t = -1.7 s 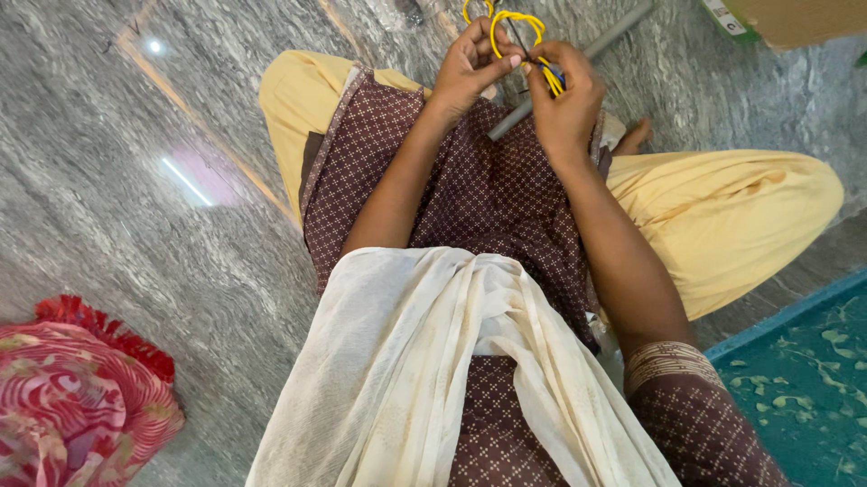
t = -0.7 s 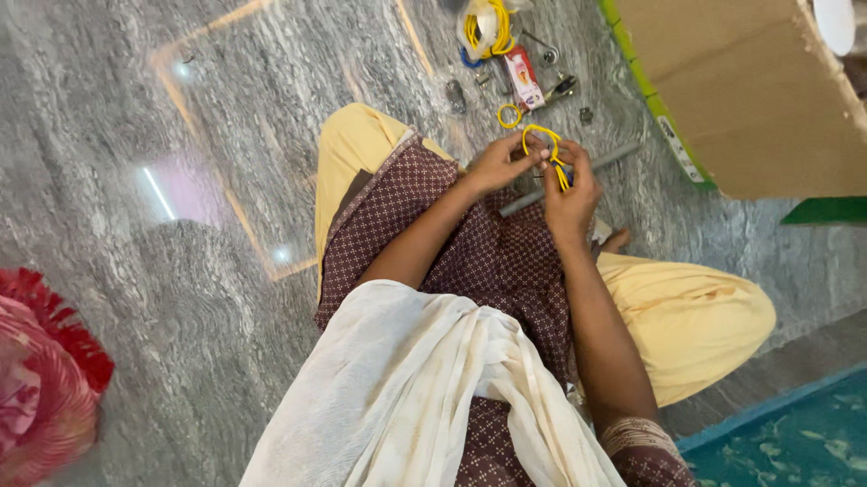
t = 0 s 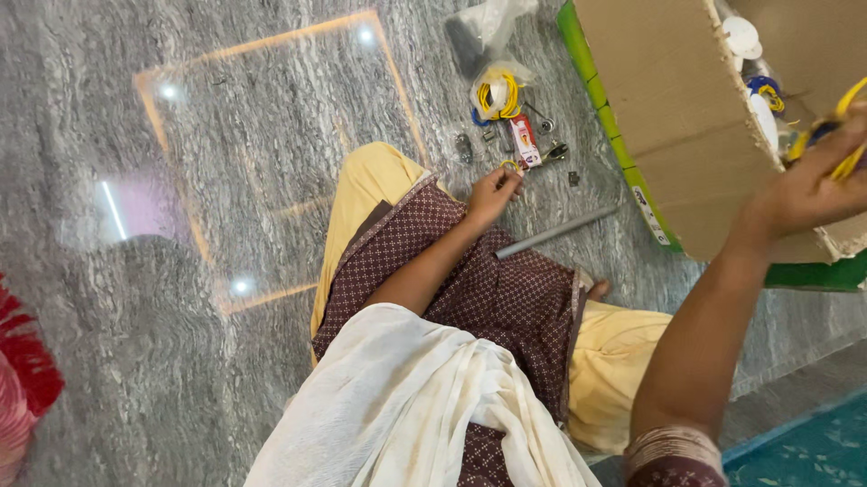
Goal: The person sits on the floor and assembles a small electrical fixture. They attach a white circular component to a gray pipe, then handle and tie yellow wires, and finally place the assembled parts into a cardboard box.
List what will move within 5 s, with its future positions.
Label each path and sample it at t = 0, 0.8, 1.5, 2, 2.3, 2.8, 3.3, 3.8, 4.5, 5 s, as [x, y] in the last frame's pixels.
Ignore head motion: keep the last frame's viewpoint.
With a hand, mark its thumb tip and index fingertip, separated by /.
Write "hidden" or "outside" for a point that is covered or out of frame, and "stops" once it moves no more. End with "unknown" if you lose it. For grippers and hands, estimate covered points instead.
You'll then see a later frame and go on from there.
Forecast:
yellow and blue wire bundle: [829, 138] [805, 90] stops
gray pipe: [557, 231] [557, 231] [570, 212] [572, 195] [546, 221] [538, 216] [585, 189] [598, 199] [607, 214] [610, 210]
left hand: [516, 179]/[519, 183] [519, 237]/[519, 224] [542, 232]/[532, 233] [545, 210]/[536, 208] [529, 183]/[521, 194] [494, 157]/[495, 175] [506, 167]/[501, 171] [515, 174]/[519, 166] [459, 157]/[464, 133] [464, 158]/[472, 152]
right hand: [822, 125]/[834, 124] [821, 77]/[840, 63] [699, 142]/[747, 103] [631, 218]/[656, 191] [602, 227]/[631, 189] [585, 241]/[584, 241] [659, 204]/[683, 193] [643, 211]/[673, 199] [630, 205]/[654, 200] [634, 202]/[660, 194]

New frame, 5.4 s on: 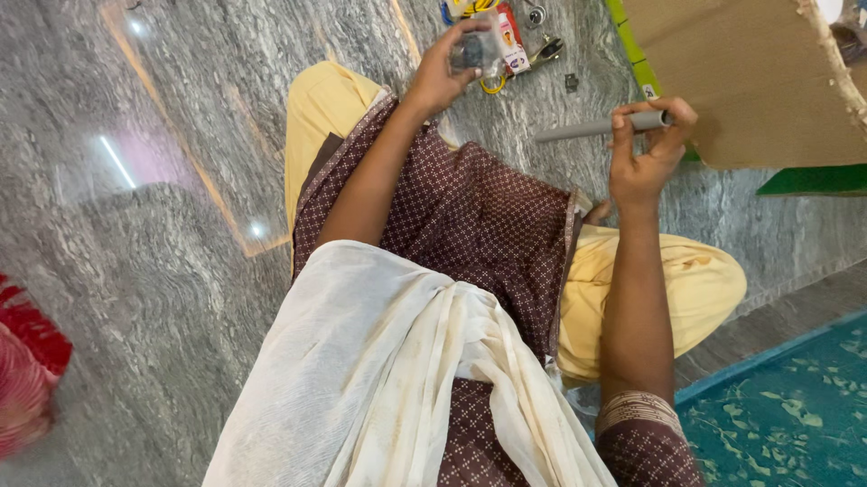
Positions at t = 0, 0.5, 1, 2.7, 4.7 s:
gray pipe: [600, 127] [577, 126] [549, 71] hidden hidden
small clear bag with black rings: [473, 50] [517, 69] [522, 115] outside hidden
large yellow wire coil with plastic wrap: [474, 5] [474, 5] [474, 5] [474, 5] outside
left hand: [476, 78]/[484, 28] [512, 97]/[511, 49] [513, 129]/[504, 117] [507, 83]/[502, 79] [462, 26]/[469, 28]
right hand: [621, 112]/[651, 104] [545, 127]/[555, 117] [542, 122]/[550, 107] outside outside

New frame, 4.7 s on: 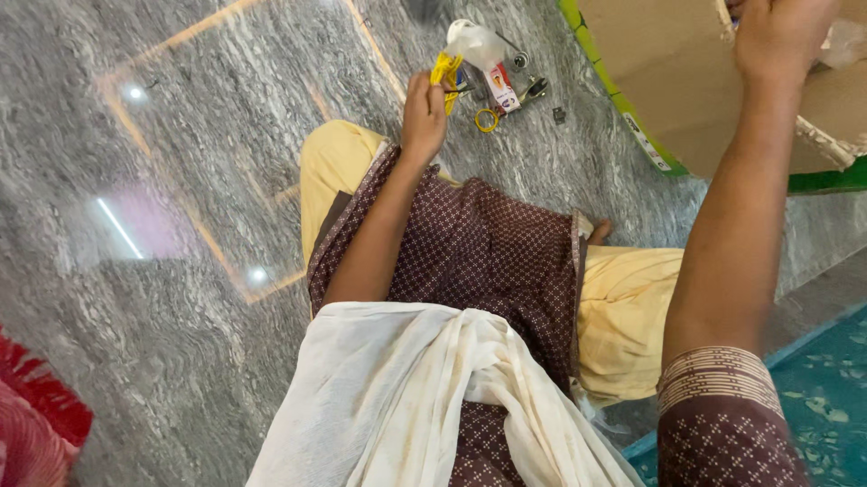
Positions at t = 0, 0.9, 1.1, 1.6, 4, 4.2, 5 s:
large yellow wire coil with plastic wrap: [452, 68] outside outside hidden hidden hidden hidden
small blue wire coil: [433, 71] [433, 71] [433, 71] [433, 71] [433, 71] [433, 71] [435, 92]
left hand: [435, 82]/[442, 83] [427, 56]/[439, 66] [432, 68]/[437, 73] [432, 73]/[435, 74] [455, 86]/[449, 82] [459, 93]/[454, 90] [457, 134]/[454, 101]
right hand: outside/[777, 1] outside outside outside unknown

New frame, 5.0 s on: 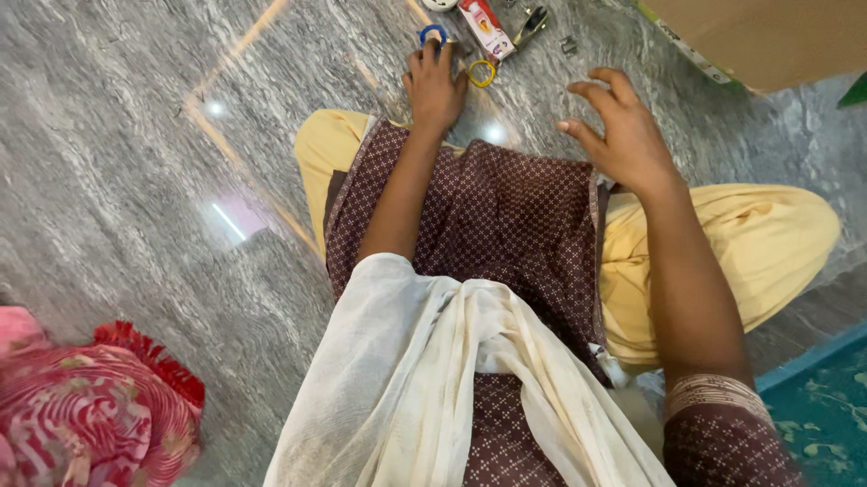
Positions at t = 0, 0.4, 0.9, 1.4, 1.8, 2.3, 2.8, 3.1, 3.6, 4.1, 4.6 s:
small blue wire coil: [432, 37] [440, 61] [447, 49] [426, 63] [426, 68] [425, 75] stops
short coiled yellow wire: [481, 73] [481, 73] [481, 73] [481, 73] [481, 73] [481, 73] [481, 73] [486, 58] [489, 88] [514, 103] [521, 99]
small white terminal connector: hidden [457, 62] [457, 62] [457, 62] [457, 68] [488, 82] [525, 100] [534, 98] [541, 117] [526, 115] [511, 113]
left hand: [461, 79]/[449, 43] [441, 74]/[440, 53] [433, 46]/[432, 37] [436, 67]/[426, 53] [459, 73]/[454, 58] [499, 84]/[503, 73] [519, 103]/[526, 92] [484, 91]/[485, 70] [484, 86]/[487, 82] [500, 94]/[501, 88] [503, 91]/[505, 88]
right hand: [561, 127]/[572, 88] [566, 119]/[574, 88] [559, 119]/[565, 93] [552, 121]/[557, 96] [551, 122]/[555, 98] [538, 120]/[540, 96] [531, 109]/[531, 82] [538, 108]/[543, 88] [546, 125]/[546, 108] [520, 94]/[520, 90] [523, 90]/[524, 87]

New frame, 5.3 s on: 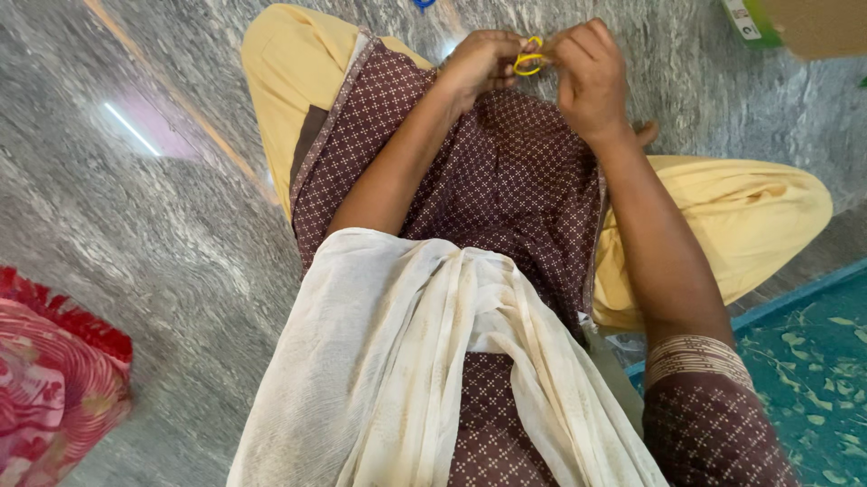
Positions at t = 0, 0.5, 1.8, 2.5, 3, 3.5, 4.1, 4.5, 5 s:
short coiled yellow wire: [530, 57] [533, 40] [590, 48] [588, 66] [564, 34] [557, 31] [558, 30] [551, 32] [552, 34]
small white terminal connector: [535, 74] [535, 74] [535, 74] [534, 56] [534, 43] [546, 40] stops
left hand: [522, 43]/[531, 49] [516, 19]/[525, 18] [525, 34]/[526, 33] [528, 67]/[548, 49] [537, 46]/[538, 32] [540, 49]/[537, 31] [547, 48]/[538, 37] stops
right hand: [561, 53]/[549, 53] [541, 45]/[554, 48] [644, 14]/[653, 6] [595, 17]/[590, 27] [571, 30]/[564, 22] [570, 31]/[567, 20] [577, 29]/[574, 19] [574, 34]/[569, 25] [573, 37]/[567, 27]

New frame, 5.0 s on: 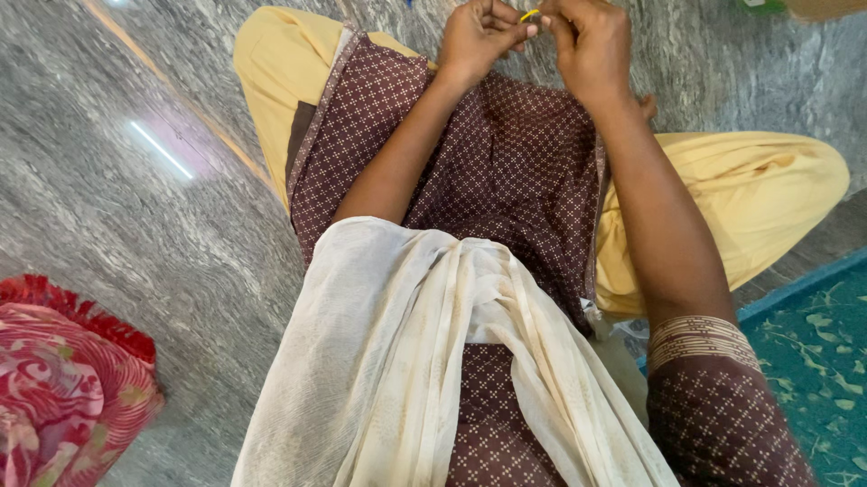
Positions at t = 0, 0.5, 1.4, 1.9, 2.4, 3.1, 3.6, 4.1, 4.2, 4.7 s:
short coiled yellow wire: [531, 14] [526, 15] [552, 17] [532, 7] [544, 1] [543, 30] [526, 26] [507, 21] [506, 18] [546, 8]
small white terminal connector: [526, 24] [528, 23] [516, 6] [509, 8] hidden hidden hidden hidden hidden hidden
left hand: [530, 27]/[519, 25] [537, 29]/[519, 19] [512, 4]/outside outside outside [540, 16]/[555, 23] [525, 4]/[533, 4] outside/[523, 9] outside/[524, 12] [523, 7]/[526, 11]
right hand: [553, 15]/[545, 5] [546, 18]/[542, 9] [544, 22]/[551, 19] [554, 9]/[545, 2] [567, 0]/outside [568, 5]/outside outside/[580, 0] outside outside [563, 2]/[556, 3]

